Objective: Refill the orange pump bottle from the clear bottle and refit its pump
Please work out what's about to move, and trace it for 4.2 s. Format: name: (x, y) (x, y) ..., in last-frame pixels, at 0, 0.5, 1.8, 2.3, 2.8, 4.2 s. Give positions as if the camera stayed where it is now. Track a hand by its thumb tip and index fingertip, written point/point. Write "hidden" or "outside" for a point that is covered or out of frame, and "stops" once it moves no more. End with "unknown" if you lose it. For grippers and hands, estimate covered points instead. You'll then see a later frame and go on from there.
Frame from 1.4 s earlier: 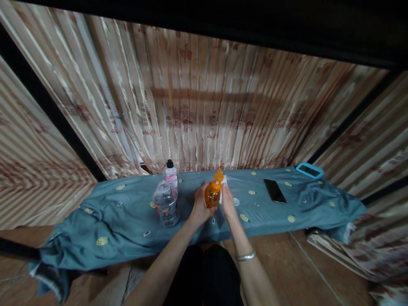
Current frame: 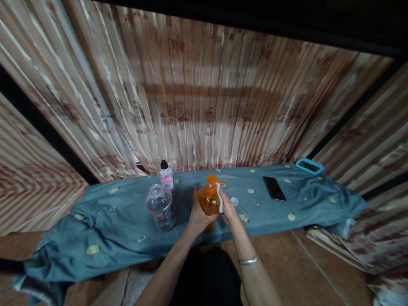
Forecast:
orange pump bottle: (209, 199) (203, 195) (199, 205) (200, 202) (205, 201) (198, 201)
white tissue: (219, 198) (209, 191) (214, 217) (210, 200) (220, 197) hidden
left hand: (218, 214)/(200, 186) (206, 196)/(207, 190) (210, 216)/(191, 195) (214, 215)/(194, 193) (210, 214)/(196, 193) (203, 207)/(196, 197)
right hand: (217, 187)/(209, 188) (203, 195)/(207, 186) (208, 197)/(202, 200) (208, 189)/(202, 194) (215, 193)/(211, 190) unknown

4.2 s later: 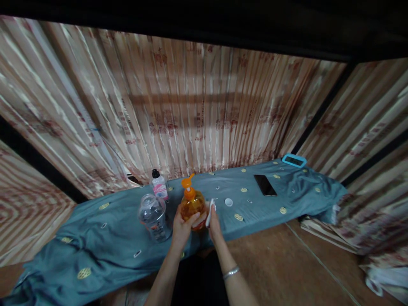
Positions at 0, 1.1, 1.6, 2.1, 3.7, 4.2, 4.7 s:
orange pump bottle: (193, 207) (200, 202) (202, 207) stops
white tissue: hidden (208, 235) (206, 186) hidden (187, 206) (190, 192) (214, 204)
left hand: (198, 213)/(190, 203) (205, 210)/(197, 197) (207, 218)/(201, 202) (204, 215)/(199, 200) (204, 216)/(199, 199) (204, 216)/(193, 196) (204, 215)/(190, 195)

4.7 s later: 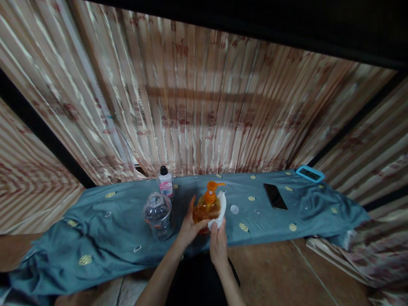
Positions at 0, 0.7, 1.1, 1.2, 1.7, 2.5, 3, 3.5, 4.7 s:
orange pump bottle: (207, 208) (207, 210) (207, 210) (207, 210) (200, 192) (209, 184) (218, 181) stops
white tissue: (221, 209) (218, 225) (233, 220) (233, 220) (203, 227) (209, 225) (209, 225) (209, 225) (202, 227)
black bottle cap: (164, 170) (164, 170) (164, 170) (164, 170) (164, 170) (164, 170) (164, 170) (164, 170) (178, 169)
left hand: (209, 220)/(196, 196) (210, 220)/(204, 201) (210, 218)/(205, 206) (210, 217)/(205, 206) (206, 200)/(197, 188) (211, 194)/(207, 188) (222, 191)/(216, 185) (221, 194)/(209, 179) (197, 229)/(197, 215)
right hand: (213, 223)/(218, 212) (218, 220)/(214, 216) (237, 220)/(236, 216) (236, 220)/(236, 216) (201, 221)/(203, 213) (229, 209)/(231, 205) (230, 209)/(233, 204) (229, 210)/(233, 203) (171, 179)/(177, 172)

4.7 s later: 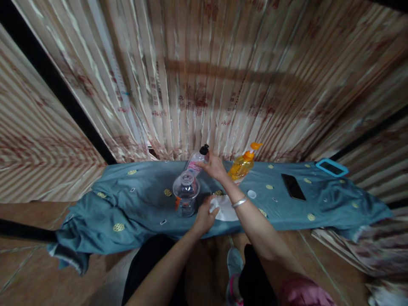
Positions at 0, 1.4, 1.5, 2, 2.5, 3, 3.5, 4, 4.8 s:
white tissue: (223, 208) (226, 209) (224, 209) (206, 206) stops
small clear bottle with pink label: (196, 163) (234, 196) (232, 196) stops
black bottle cap: (204, 150) (247, 183) (245, 183) (234, 183) (237, 182) stops
left hand: (218, 209)/(217, 196) (211, 201)/(214, 192) (209, 201)/(211, 190) (235, 205)/(223, 181) (234, 202)/(226, 184) stops
right hand: (196, 160)/(200, 154) (235, 196)/(243, 183) (233, 196)/(240, 183) (228, 197)/(235, 182) (232, 183)/(235, 180) (232, 186)/(239, 182) (234, 184)/(238, 181) (235, 185)/(237, 180) (231, 184)/(242, 181)

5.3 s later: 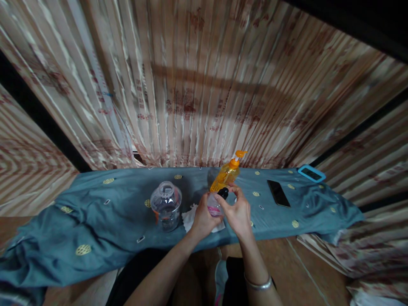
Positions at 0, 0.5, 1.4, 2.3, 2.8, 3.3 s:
black bottle cap: (223, 193) (223, 194) (248, 210) (244, 215) stops
large clear plastic bottle: (167, 206) (167, 206) (167, 206) (167, 206) (168, 206) (172, 214)
left hand: (222, 215)/(213, 195) (222, 215)/(214, 195) (222, 215)/(214, 193) (224, 216)/(202, 188) unknown
right hand: (217, 195)/(226, 191) (217, 195)/(228, 192) (245, 208)/(247, 207) (221, 246)/(233, 222) (161, 227)/(190, 194) (162, 230)/(172, 217)

